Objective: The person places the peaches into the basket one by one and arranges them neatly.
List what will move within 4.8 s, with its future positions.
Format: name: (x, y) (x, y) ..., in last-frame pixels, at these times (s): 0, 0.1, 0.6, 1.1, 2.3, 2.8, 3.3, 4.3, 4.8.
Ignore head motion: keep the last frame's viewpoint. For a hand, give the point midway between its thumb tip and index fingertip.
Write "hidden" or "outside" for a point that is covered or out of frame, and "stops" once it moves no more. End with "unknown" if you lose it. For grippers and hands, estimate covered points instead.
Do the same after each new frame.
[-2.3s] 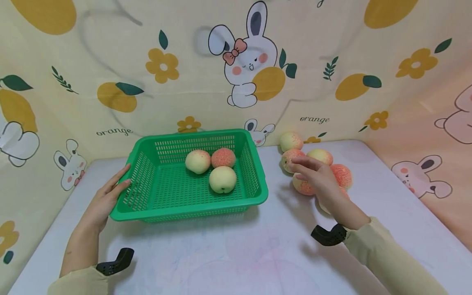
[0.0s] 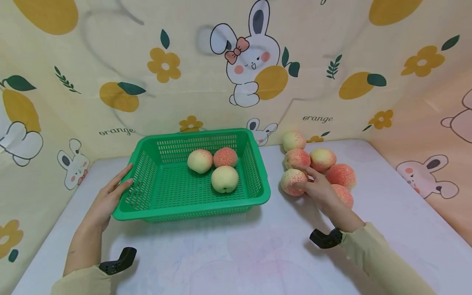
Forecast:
pale peach with red speckles: (294, 182) (292, 183) (283, 180) (280, 166) (257, 152) (239, 151) (226, 154) (206, 159) (192, 163)
right hand: (296, 175) (295, 175) (288, 171) (285, 156) (266, 141) (249, 142) (237, 144) (211, 150) (198, 154)

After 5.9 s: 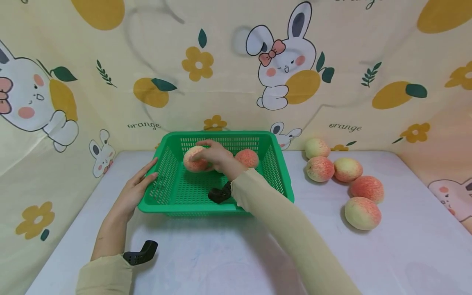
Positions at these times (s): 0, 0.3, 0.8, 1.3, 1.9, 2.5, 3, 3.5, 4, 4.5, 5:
right hand: (199, 150) (196, 149) (193, 153) (193, 159) (196, 159) (201, 158) (209, 154) (219, 153) (227, 154) (242, 154) (262, 156)

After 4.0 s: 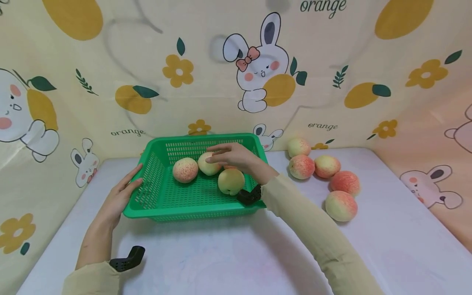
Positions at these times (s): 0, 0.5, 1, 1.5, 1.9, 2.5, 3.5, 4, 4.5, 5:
right hand: (211, 156) (224, 155) (244, 156) (268, 159) (288, 163) (307, 167) (339, 167) (348, 166) (348, 166) (352, 167)

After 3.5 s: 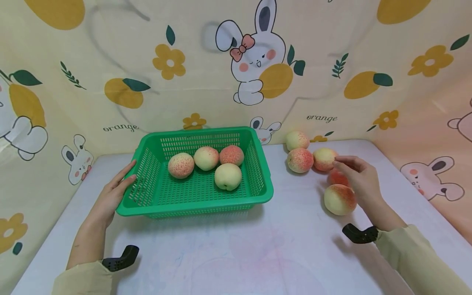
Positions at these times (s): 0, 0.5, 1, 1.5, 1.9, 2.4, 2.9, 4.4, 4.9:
large red peach: (339, 177) (339, 177) (339, 177) (339, 177) (342, 176) (343, 177) (350, 175) (336, 160) (317, 157)
right hand: (338, 160) (348, 159) (348, 159) (352, 161) (349, 166) (350, 168) (354, 165) (342, 148) (323, 144)

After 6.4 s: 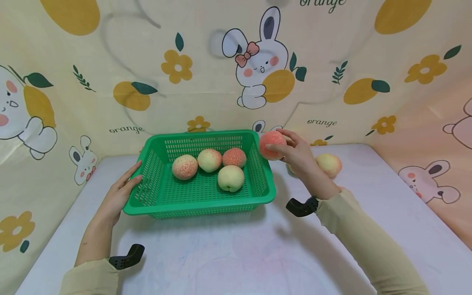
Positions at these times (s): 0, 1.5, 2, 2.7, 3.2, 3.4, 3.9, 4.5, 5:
large red peach: (273, 145) (215, 156) (208, 163) (199, 169) (186, 175) (179, 180) (174, 188) stops
right hand: (277, 137) (216, 150) (209, 156) (198, 162) (190, 167) (190, 168) (187, 167) (195, 163) (210, 162)

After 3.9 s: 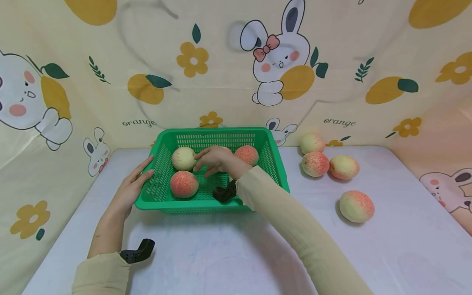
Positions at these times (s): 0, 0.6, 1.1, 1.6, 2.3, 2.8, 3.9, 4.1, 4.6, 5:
right hand: (199, 164) (208, 160) (223, 160) (243, 159) (279, 147) (298, 142) (319, 144) (321, 144) (323, 147) (321, 150)

